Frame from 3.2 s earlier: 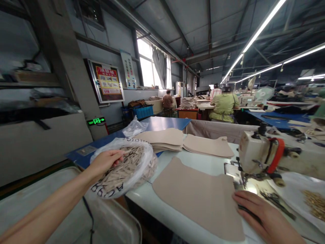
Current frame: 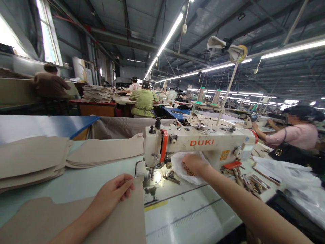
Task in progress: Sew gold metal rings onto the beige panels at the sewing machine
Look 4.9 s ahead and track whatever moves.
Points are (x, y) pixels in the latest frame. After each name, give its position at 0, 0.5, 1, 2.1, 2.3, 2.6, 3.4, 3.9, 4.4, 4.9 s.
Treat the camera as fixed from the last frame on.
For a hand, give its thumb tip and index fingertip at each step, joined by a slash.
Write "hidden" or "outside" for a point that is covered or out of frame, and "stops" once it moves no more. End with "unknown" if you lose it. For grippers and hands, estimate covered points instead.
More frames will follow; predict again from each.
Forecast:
small beige fabric tab: (135, 180) (134, 180) (134, 180) (142, 188) (142, 189) (141, 191) (137, 195) (137, 193) (139, 190) (139, 190)
gold metal ring: hidden hidden hidden (147, 186) (144, 190) (142, 191) (138, 191) stops
left hand: (136, 181)/(134, 185) (135, 181)/(134, 184) (134, 182)/(134, 184) (141, 191)/(141, 194) (142, 191)/(141, 195) (142, 193)/(138, 194) (139, 196)/(136, 196) (136, 196)/(135, 194) (138, 193)/(134, 192) (139, 191)/(134, 191)

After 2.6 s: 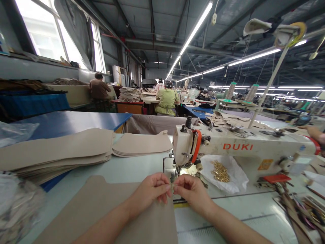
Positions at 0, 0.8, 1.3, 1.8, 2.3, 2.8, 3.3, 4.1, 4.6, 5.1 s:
beige panel: (116, 212) (116, 212) (116, 212) (116, 212) (116, 212) (116, 212) (116, 212) (116, 227) (117, 239) (121, 237)
left hand: (173, 187)/(169, 187) (170, 190)/(167, 189) (167, 188)/(166, 187) (169, 186)/(165, 185) (170, 185)/(165, 184) (171, 185)/(172, 188) (171, 185)/(171, 189) (160, 186)/(165, 182) (165, 190)/(169, 190) (166, 187)/(170, 194)

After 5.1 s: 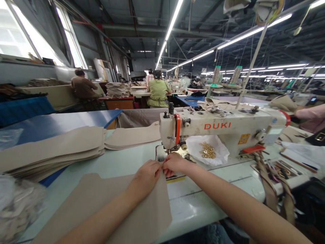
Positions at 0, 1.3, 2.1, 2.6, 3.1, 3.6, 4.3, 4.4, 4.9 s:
beige panel: (114, 207) (116, 198) (118, 196) (119, 196) (115, 198) (113, 200) (130, 184) (131, 182) (134, 177)
small beige fabric tab: (162, 166) (162, 165) (164, 166) (163, 166) (163, 167) (162, 167) (169, 160) (170, 159) (170, 158)
left hand: (157, 170)/(161, 175) (158, 169)/(161, 174) (161, 168)/(163, 173) (162, 168)/(164, 173) (161, 170)/(164, 173) (160, 171)/(165, 173) (168, 161)/(172, 163) (168, 160)/(171, 162) (168, 158)/(171, 160)
right hand: (160, 164)/(161, 167) (163, 186)/(164, 189) (164, 185)/(164, 188) (164, 184)/(164, 188) (164, 181)/(163, 182) (164, 180)/(164, 182) (172, 173)/(173, 172) (172, 172)/(173, 171) (172, 169)/(172, 169)

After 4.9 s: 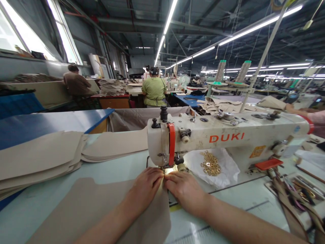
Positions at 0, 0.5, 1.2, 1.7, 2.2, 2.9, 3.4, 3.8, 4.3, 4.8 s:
beige panel: (111, 211) (106, 220) (102, 224) (105, 222) (105, 221) outside outside (117, 133) (117, 145) (119, 152)
beige panel: (33, 152) (33, 152) (33, 152) (33, 152) (33, 152) (33, 152) (33, 152) (33, 152) (33, 152) outside
small beige fabric tab: (164, 175) (164, 176) (163, 180) (164, 178) (164, 178) (152, 192) hidden hidden hidden hidden
left hand: (161, 176)/(166, 178) (161, 177)/(165, 180) (160, 181)/(165, 179) (160, 179)/(165, 178) (160, 178)/(166, 178) (144, 206)/(154, 190) outside/(53, 230) (116, 141)/(125, 133) (119, 159)/(118, 147) (20, 166)/(33, 169)
right hand: (166, 190)/(166, 190) (166, 192)/(165, 190) (166, 197)/(165, 197) (166, 193)/(164, 194) (165, 194)/(164, 195) (155, 217)/(155, 216) (158, 214)/(157, 214) (161, 207)/(158, 212) (161, 208)/(157, 214) (159, 212)/(157, 218)

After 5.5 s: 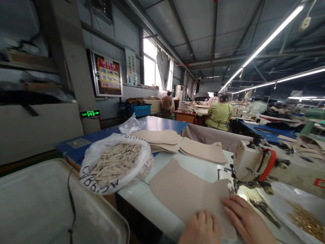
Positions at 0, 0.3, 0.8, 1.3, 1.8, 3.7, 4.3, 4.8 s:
beige panel: (190, 193) (190, 195) (191, 199) (191, 199) (191, 199) (189, 193) (192, 183) (187, 185)
white plastic bag of fabric tabs: (117, 163) (117, 163) (119, 163) (122, 160) (121, 161) (162, 156) stops
small beige fabric tab: hidden hidden hidden hidden hidden (187, 185) (221, 172) (227, 176)
left hand: (216, 225)/(213, 220) (191, 228)/(193, 216) (103, 182)/(99, 191) (112, 163)/(109, 169) (118, 188)/(119, 178) (184, 185)/(183, 181) (224, 173)/(221, 173) (225, 174)/(222, 175)
right hand: (229, 211)/(223, 203) (226, 212)/(224, 201) (229, 215)/(225, 205) (229, 213)/(226, 204) (229, 213)/(225, 204) (223, 221)/(219, 195) (248, 219)/(238, 200) (283, 196)/(284, 193)

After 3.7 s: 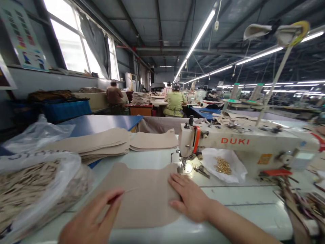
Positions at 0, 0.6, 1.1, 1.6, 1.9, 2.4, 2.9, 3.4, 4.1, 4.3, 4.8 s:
beige panel: (140, 195) (141, 183) (135, 189) stops
small beige fabric tab: (130, 191) (169, 159) (175, 161) (175, 160) (176, 162) (177, 167) (179, 170) (179, 171) stops
gold metal ring: hidden hidden hidden hidden (208, 165) (183, 168) (180, 170) stops
left hand: (124, 194)/(126, 189) (171, 159)/(170, 160) (173, 160)/(171, 161) (172, 160)/(171, 160) (174, 165)/(174, 163) (175, 169)/(177, 170) (176, 169)/(178, 174) (176, 172)/(179, 176) (180, 172)/(178, 172) stops
right hand: (170, 204)/(169, 181) (187, 191)/(182, 178) (211, 158)/(212, 155) (213, 155)/(213, 154) (210, 167)/(206, 167) (182, 168)/(184, 169) (181, 170)/(180, 170) (182, 173)/(180, 170) (183, 170)/(182, 170) (179, 170)/(180, 173) (179, 170)/(181, 172)

